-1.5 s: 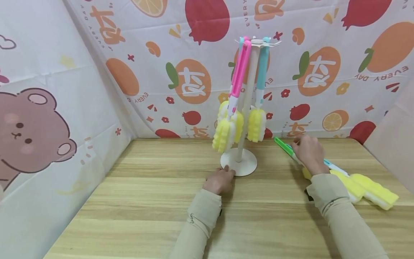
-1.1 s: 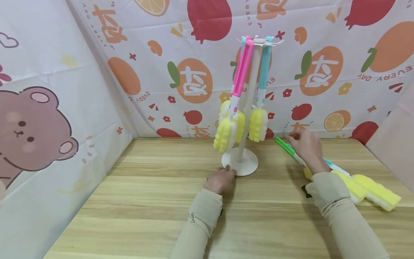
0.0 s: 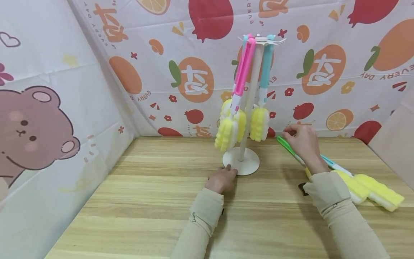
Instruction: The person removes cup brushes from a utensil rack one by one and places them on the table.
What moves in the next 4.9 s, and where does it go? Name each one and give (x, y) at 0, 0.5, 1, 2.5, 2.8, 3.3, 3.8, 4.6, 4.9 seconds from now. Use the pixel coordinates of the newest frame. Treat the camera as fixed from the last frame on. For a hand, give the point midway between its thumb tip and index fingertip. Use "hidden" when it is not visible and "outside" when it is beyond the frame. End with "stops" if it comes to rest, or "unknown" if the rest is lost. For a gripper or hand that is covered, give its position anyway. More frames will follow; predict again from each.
right hand: (273, 132) (268, 131) (263, 127) (248, 122) (246, 121) (242, 117) (238, 111) (228, 108) (226, 107)

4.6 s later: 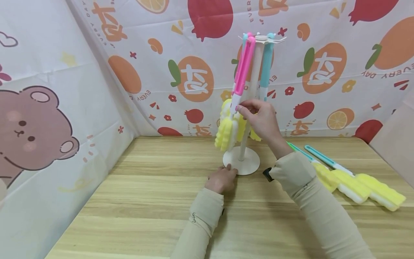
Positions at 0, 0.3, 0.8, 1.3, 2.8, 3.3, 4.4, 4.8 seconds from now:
pink-handled yellow sponge cup brush: (237, 94) (237, 94) (237, 94) (238, 94) (246, 105) (252, 107) (258, 117) (262, 118)
right hand: (228, 107) (226, 106) (223, 104) (224, 105) (231, 115) (236, 117) (243, 126) (247, 127)

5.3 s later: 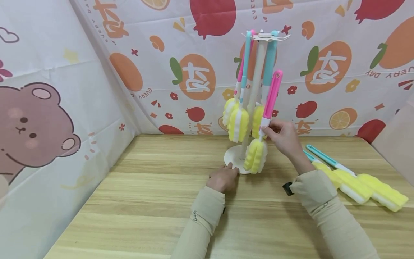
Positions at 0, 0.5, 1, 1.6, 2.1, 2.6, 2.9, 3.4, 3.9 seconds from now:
pink-handled yellow sponge cup brush: (267, 119) (271, 120) (275, 119) (278, 121) (280, 123) (279, 127) (280, 130) (280, 132) (282, 136)
right hand: (252, 127) (257, 128) (262, 127) (266, 128) (268, 131) (269, 136) (269, 137) (270, 139) (274, 142)

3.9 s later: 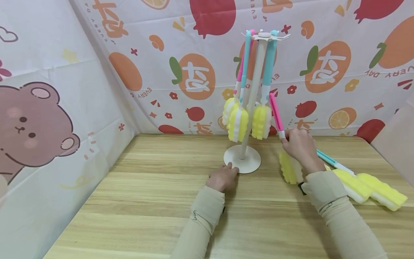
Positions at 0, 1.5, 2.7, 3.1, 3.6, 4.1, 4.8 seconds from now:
pink-handled yellow sponge cup brush: (282, 135) (292, 151) (295, 160) stops
right hand: (274, 141) (280, 150) (281, 157) stops

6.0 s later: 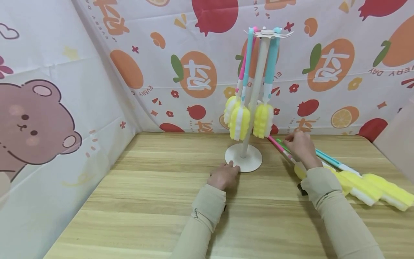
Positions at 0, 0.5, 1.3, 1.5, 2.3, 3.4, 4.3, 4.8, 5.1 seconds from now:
right hand: (275, 141) (272, 136) (271, 131) (271, 130) (268, 123) (265, 113) (263, 101) (257, 96) (256, 95)

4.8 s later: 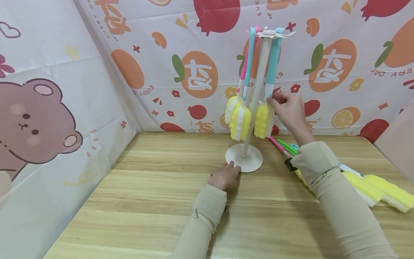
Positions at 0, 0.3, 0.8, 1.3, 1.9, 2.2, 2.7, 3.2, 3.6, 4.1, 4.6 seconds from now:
teal-handled yellow sponge cup brush: (269, 85) (269, 85) (270, 84) (271, 86) (273, 85) (275, 84) (276, 85) (277, 88) (283, 95) (282, 99) (282, 102)
right hand: (258, 96) (258, 95) (257, 95) (259, 96) (262, 95) (262, 95) (263, 95) (265, 98) (271, 104) (270, 108) (270, 110)

